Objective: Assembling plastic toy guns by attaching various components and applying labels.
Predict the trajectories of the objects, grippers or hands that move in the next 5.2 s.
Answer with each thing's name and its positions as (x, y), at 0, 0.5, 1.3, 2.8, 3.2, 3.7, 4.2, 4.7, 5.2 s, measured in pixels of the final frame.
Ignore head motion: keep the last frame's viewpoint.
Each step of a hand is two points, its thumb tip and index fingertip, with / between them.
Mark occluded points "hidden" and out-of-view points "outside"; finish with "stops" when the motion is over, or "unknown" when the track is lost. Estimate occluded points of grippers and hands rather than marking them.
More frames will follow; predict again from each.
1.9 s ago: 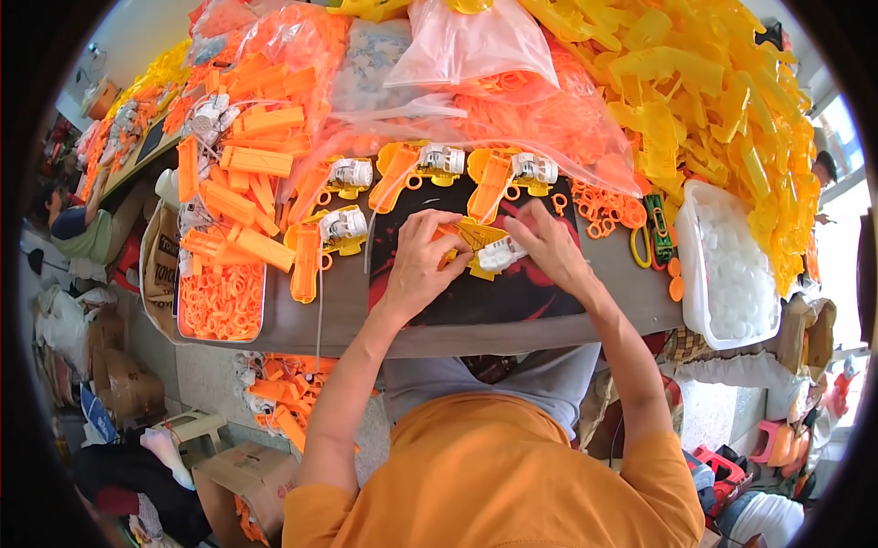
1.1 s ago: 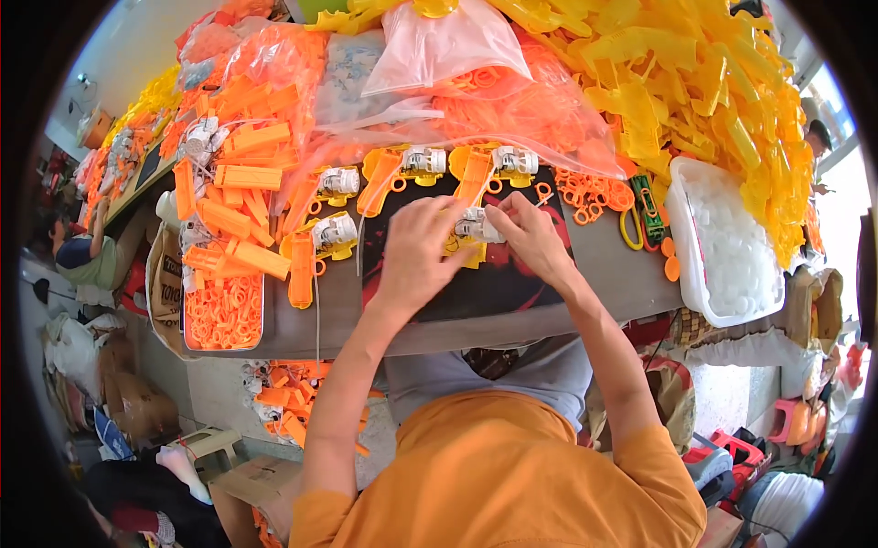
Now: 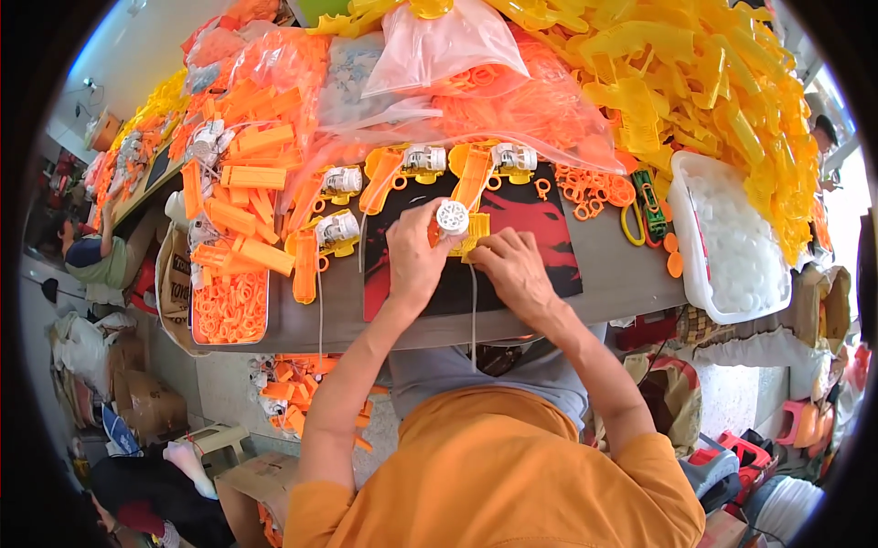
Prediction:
yellow toy gun body with orange grip: (464, 236) (449, 249) (454, 247) (455, 250) (457, 252) (457, 251) (456, 246) (435, 248) (431, 250)
left hand: (456, 231)/(441, 200) (459, 241)/(458, 205) (460, 239)/(455, 204) (458, 237)/(448, 204) (461, 239)/(453, 206) (464, 241)/(457, 209) (455, 241)/(445, 206) (439, 237)/(445, 202) (443, 239)/(453, 207)
right hand: (481, 267)/(475, 255) (476, 259)/(467, 251) (464, 248)/(474, 230) (460, 246)/(458, 240) (462, 243)/(457, 238) (456, 246)/(459, 242) (475, 271)/(481, 202) (458, 265)/(470, 200) (455, 266)/(468, 201)

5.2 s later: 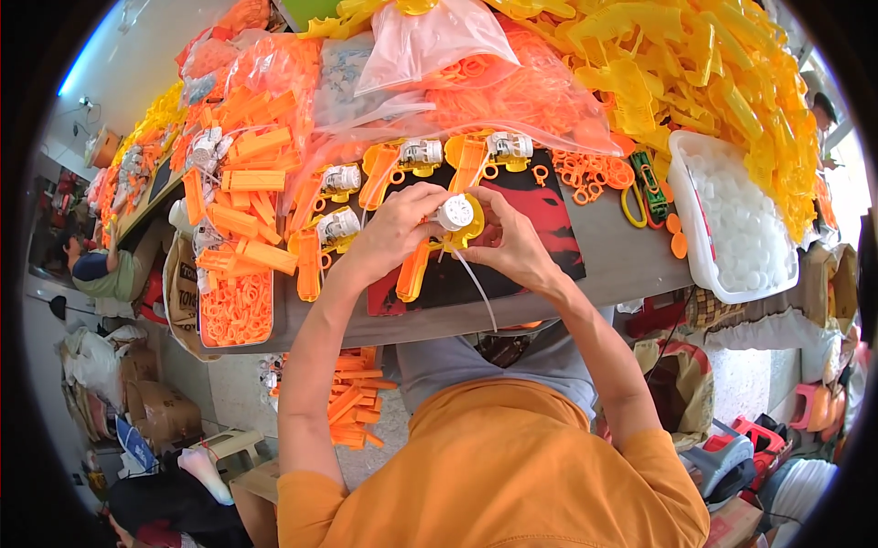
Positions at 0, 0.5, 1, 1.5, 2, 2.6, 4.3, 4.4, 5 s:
white motor unit with tube: (454, 212) (450, 215) (451, 215) (450, 213) (478, 230) (473, 230) (482, 225) stops
left hand: (444, 229)/(453, 197) (435, 231)/(451, 195) (437, 233)/(451, 196) (439, 230)/(441, 205) (450, 236)/(445, 227) (456, 262)/(461, 242) (452, 242)/(447, 222) stops
right hand: (458, 255)/(468, 190) (457, 257)/(465, 191) (453, 253)/(463, 189) (444, 249)/(460, 190) (492, 254)/(491, 205) (476, 246)/(475, 220) (467, 279)/(464, 257) (468, 279)/(464, 257) (474, 290)/(464, 250)

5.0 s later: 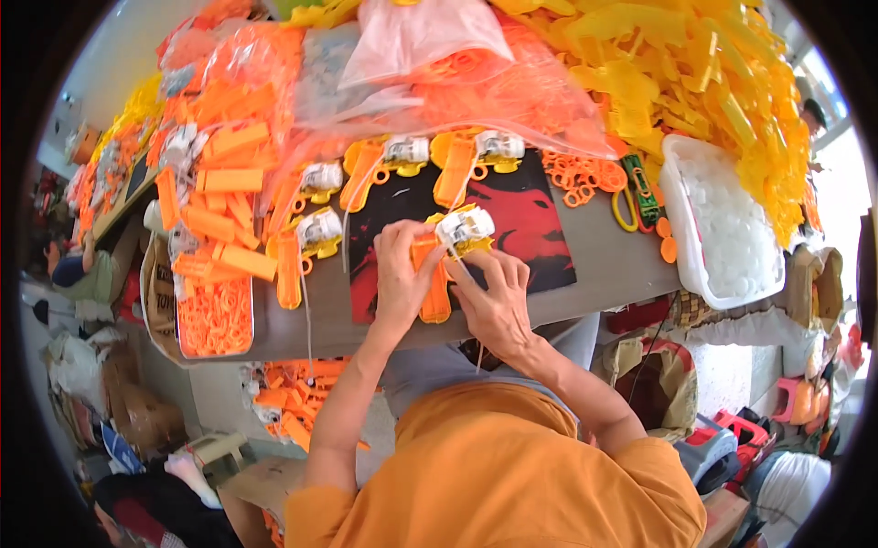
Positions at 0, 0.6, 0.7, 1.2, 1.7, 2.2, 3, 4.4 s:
yellow toy gun body with orange grip: (435, 256) (514, 226) (529, 208) (587, 210) (584, 194) stops
white motor unit with tube: (465, 227) (540, 208) (553, 194) (608, 199) (619, 176) stops
yellow toy gun shell: hidden hidden hidden hidden hidden (497, 185) (388, 250) (387, 252)
left hand: (441, 248)/(429, 230) (458, 201)/(462, 171) (456, 202)/(462, 173) (457, 204)/(459, 175) (467, 201)/(471, 172) (388, 234)/(382, 222) (372, 298)/(366, 273) (121, 86)/(153, 83)
right hand: (460, 297)/(451, 256) (517, 249)/(535, 203) (524, 235)/(540, 189) (586, 227)/(598, 190) (638, 110)/(648, 106) (551, 182)/(546, 177) (520, 213)/(532, 213) (447, 208)/(448, 204)

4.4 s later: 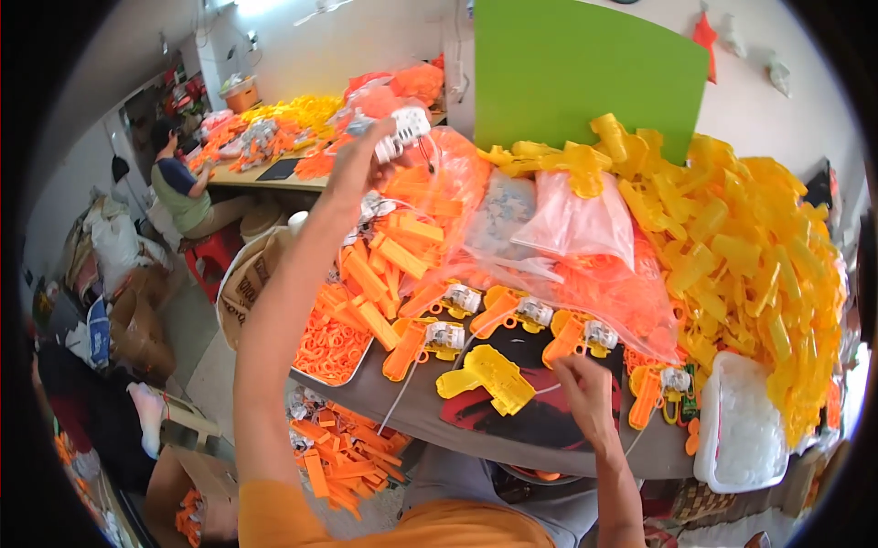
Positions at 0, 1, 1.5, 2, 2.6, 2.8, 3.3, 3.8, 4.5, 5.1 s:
yellow toy gun shell: (490, 378) (490, 378) (499, 382) (508, 375) (520, 375) (529, 374) (499, 372) (503, 370) (512, 376) (512, 376)
white motor unit with tube: (403, 133) (632, 411) hidden hidden hidden hidden hidden (537, 384) (517, 364) (521, 418)
orange battery grip: hidden (596, 402) (607, 447) (602, 400) (602, 400) (602, 400) (602, 400) (581, 408) (600, 385) (507, 404)
left hand: (389, 123)/(405, 142) (494, 336)/(501, 329) (490, 369)/(491, 347) (495, 369)/(498, 353) (508, 371)/(516, 357) (509, 374)/(520, 358) (498, 381)/(498, 372) (508, 379)/(501, 372) (517, 382)/(518, 355) (499, 398)/(497, 368)
right hand: (557, 365)/(557, 363) (664, 362)/(651, 366) (568, 418)/(570, 410) (528, 392)/(531, 391) (532, 396)/(536, 396) (530, 393)/(538, 391) (519, 383)/(529, 379) (591, 423)/(597, 400) (605, 390)/(608, 378) (512, 437)/(526, 410)

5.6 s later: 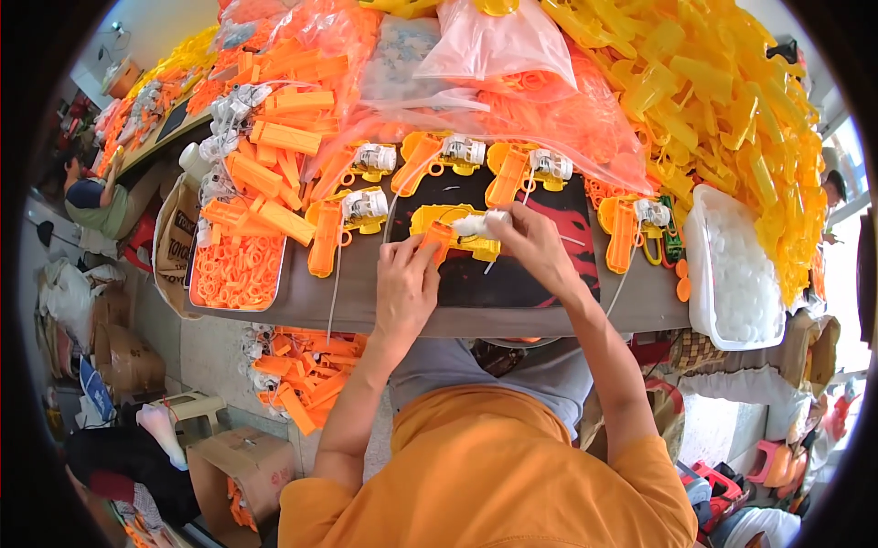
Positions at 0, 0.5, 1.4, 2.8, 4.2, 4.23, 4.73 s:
yellow toy gun shell: (456, 229) (445, 221) (463, 224) (477, 251) (475, 232) stops
white motor unit with tube: (481, 225) (486, 225) (493, 225) (498, 232) (464, 217) (465, 219) (447, 213)
orange battery grip: (435, 247) (439, 240) (434, 233) hidden (429, 284) (428, 282) (431, 275)
left hand: (427, 263)/(435, 243) (441, 259)/(442, 239) (441, 247)/(440, 232) (472, 238)/(492, 207) (464, 233)/(468, 198) (463, 233)/(468, 198) (457, 230)/(456, 196)
right hand: (492, 231)/(493, 223) (472, 226)/(469, 215) (491, 242)/(486, 206) (499, 243)/(506, 211) (475, 249)/(473, 237) (478, 250)/(475, 237) (473, 272)/(486, 208)

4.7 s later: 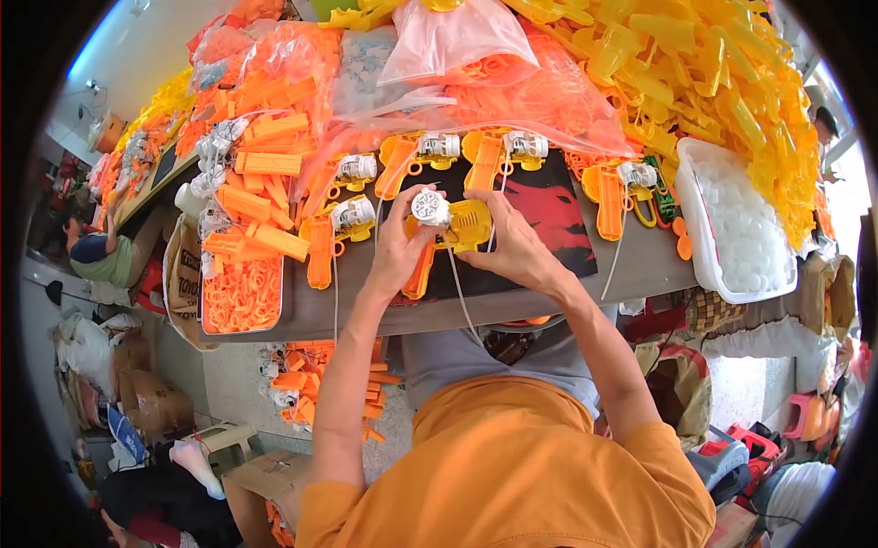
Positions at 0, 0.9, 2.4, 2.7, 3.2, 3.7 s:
yellow toy gun shell: (462, 225) (461, 220) (439, 224) (448, 226) stops
white motor unit with tube: (429, 208) (459, 205) (455, 218) (465, 216) stops
orange battery grip: (418, 270) (424, 262) (418, 250) (429, 253) (440, 259) (435, 263)
orange ring trigger: hidden hidden (558, 180) (528, 232) (475, 253) hidden
left hand: (442, 224)/(436, 190) (447, 222)/(459, 192) (415, 227)/(416, 205) (434, 238)/(433, 214) (441, 238)/(436, 212) (448, 237)/(436, 210)
right hand: (466, 262)/(468, 197) (456, 244)/(470, 180) (556, 178)/(558, 172) (531, 242)/(529, 224) (479, 261)/(477, 244) (476, 269)/(457, 251)

